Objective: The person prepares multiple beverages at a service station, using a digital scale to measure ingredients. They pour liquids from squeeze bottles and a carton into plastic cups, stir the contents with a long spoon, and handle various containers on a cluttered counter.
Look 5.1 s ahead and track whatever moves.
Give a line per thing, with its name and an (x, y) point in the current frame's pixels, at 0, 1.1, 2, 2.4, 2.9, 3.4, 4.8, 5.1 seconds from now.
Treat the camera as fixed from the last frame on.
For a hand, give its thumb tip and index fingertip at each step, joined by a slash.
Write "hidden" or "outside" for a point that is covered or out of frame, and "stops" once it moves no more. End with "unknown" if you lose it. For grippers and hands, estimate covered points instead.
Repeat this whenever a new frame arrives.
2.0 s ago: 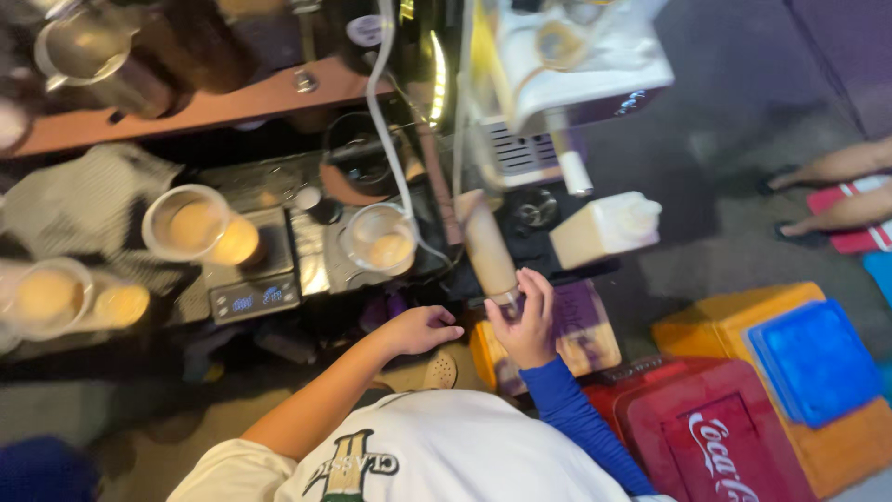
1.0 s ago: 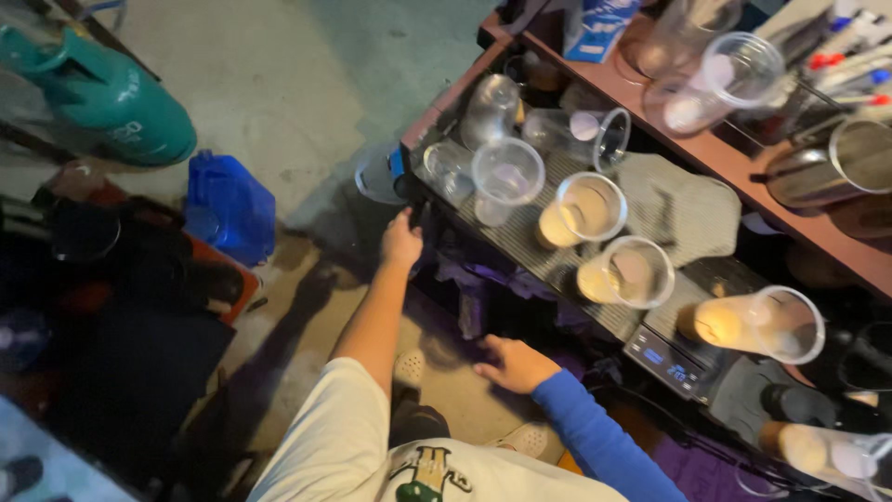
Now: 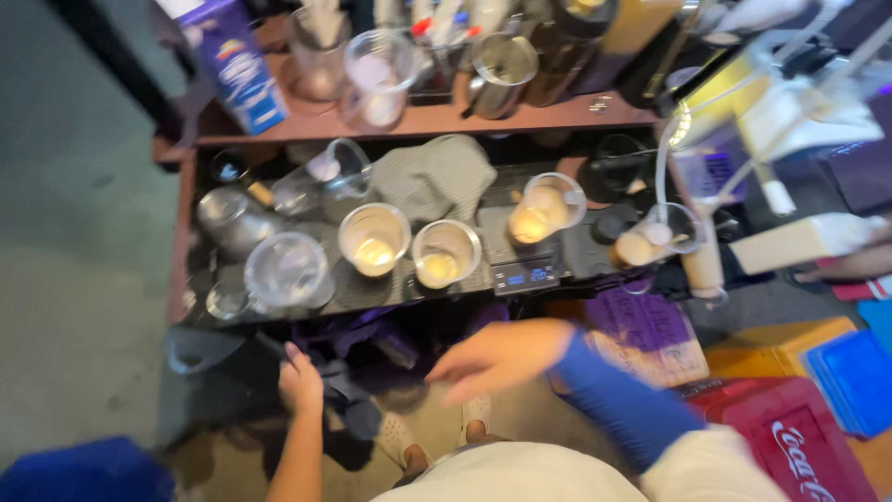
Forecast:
clear plastic cup with creamy mixture: (545, 209) (545, 209) (546, 205) (548, 203) (550, 204) (551, 204) (551, 156) (553, 154)
long metal bar spoon with fork end: hidden hidden (579, 169) (585, 172) (584, 172) (579, 179) (640, 105) (669, 109)
left hand: (291, 335)/(297, 357) (578, 233)/(547, 162) (562, 238)/(532, 178) (564, 237)/(535, 179) (566, 238)/(534, 180) (568, 240)/(542, 168) (565, 182)/(547, 125) (570, 178)/(551, 119)

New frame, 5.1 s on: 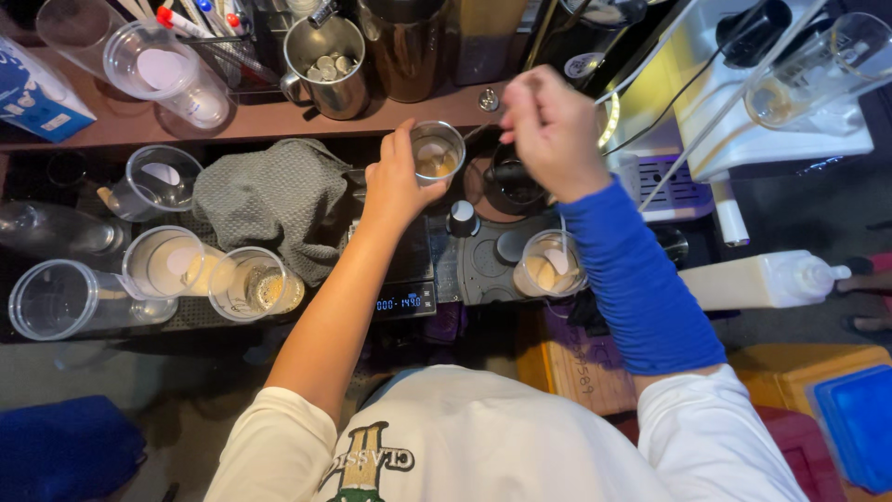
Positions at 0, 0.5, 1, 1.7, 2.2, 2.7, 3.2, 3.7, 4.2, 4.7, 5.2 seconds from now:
clear plastic cup with creamy mixture: (551, 265) (559, 266) (560, 261) (494, 249) (388, 213) (355, 217) stops
long metal bar spoon with fork end: (505, 112) (581, 245) (582, 237) (518, 225) (415, 194) (383, 182) stops
purple and blue milk carton: (33, 92) (33, 92) (33, 92) (33, 92) (33, 92) (33, 92) (33, 92) outside outside outside (140, 428)
white carton cap: hidden hidden hidden hidden hidden hidden hidden hidden hidden outside (72, 413)
left hand: (447, 184)/(410, 116) (545, 304)/(577, 208) (547, 292)/(566, 229) (490, 283)/(491, 207) (402, 248)/(358, 181) (329, 254)/(276, 198) outside outside outside outside (72, 493)/(13, 444)
right hand: (517, 86)/(513, 97) (589, 233)/(586, 237) (572, 237)/(574, 244) (508, 215)/(515, 226) (427, 156)/(427, 162) (447, 323)/(428, 306) (437, 322)/(424, 288) (435, 313)/(439, 272) (325, 238)/(319, 226) (303, 175)/(316, 169) (44, 391)/(107, 363)

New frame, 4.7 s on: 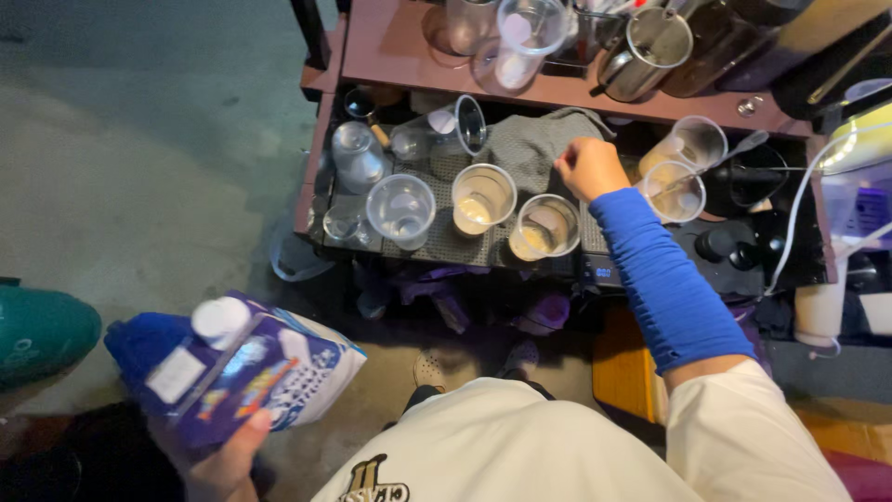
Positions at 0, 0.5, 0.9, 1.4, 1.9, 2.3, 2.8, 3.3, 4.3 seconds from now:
purple and blue milk carton: (251, 374) (440, 340) (534, 329) (595, 357) (630, 299) (613, 323) (631, 277) (600, 292) (577, 309)
white carton cap: (220, 321) (452, 309) (518, 294) (607, 273) (706, 250) (742, 309) (773, 253) (799, 206) (796, 262)
left hand: (258, 419)/(201, 369) (434, 376)/(407, 321) (550, 362)/(538, 302) (626, 370)/(671, 322) (696, 330)/(681, 272) (668, 351)/(672, 290) (703, 303)/(680, 250) (679, 286)/(657, 249) (674, 278)/(651, 255)
right hand: (557, 164)/(569, 162) (471, 283)/(501, 276) (556, 302)/(595, 308) (715, 384)/(754, 369) (684, 264)/(728, 261) (756, 333)/(766, 301) (707, 243)/(716, 221) (793, 218)/(797, 196) (794, 267)/(794, 254)

